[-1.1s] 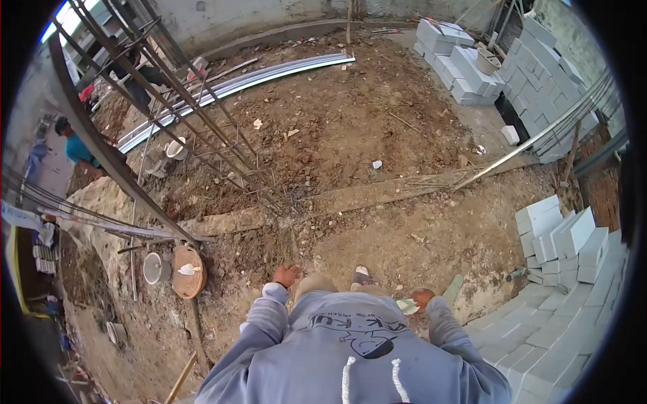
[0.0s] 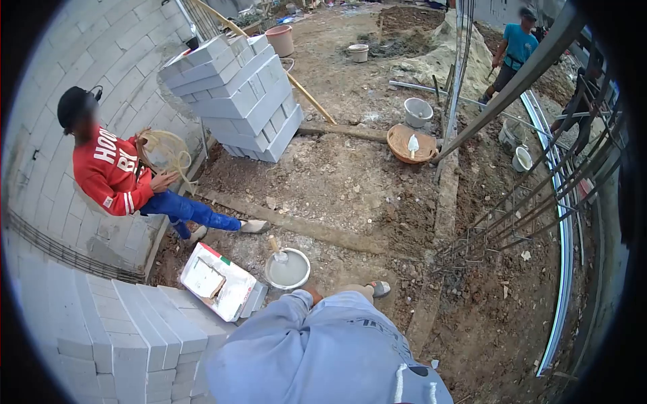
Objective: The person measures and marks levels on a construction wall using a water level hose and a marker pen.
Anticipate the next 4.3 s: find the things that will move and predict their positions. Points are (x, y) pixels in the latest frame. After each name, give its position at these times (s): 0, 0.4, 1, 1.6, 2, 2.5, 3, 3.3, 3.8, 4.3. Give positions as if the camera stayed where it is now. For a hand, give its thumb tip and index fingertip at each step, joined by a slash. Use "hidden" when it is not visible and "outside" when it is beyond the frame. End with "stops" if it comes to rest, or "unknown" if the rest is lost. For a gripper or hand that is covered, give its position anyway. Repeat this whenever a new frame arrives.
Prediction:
left hand: (320, 304)/(321, 300) (341, 277)/(343, 273) (397, 260)/(392, 258) (466, 328)/(460, 325) (495, 360)/(490, 359) (515, 361)/(514, 360) (544, 375)/(543, 374) (541, 378)/(540, 376) unknown
right hand: (409, 361)/(412, 363) (406, 331)/(406, 334) (397, 331)/(397, 331) (429, 380)/(426, 377) (450, 403)/(445, 399) outside outside unknown

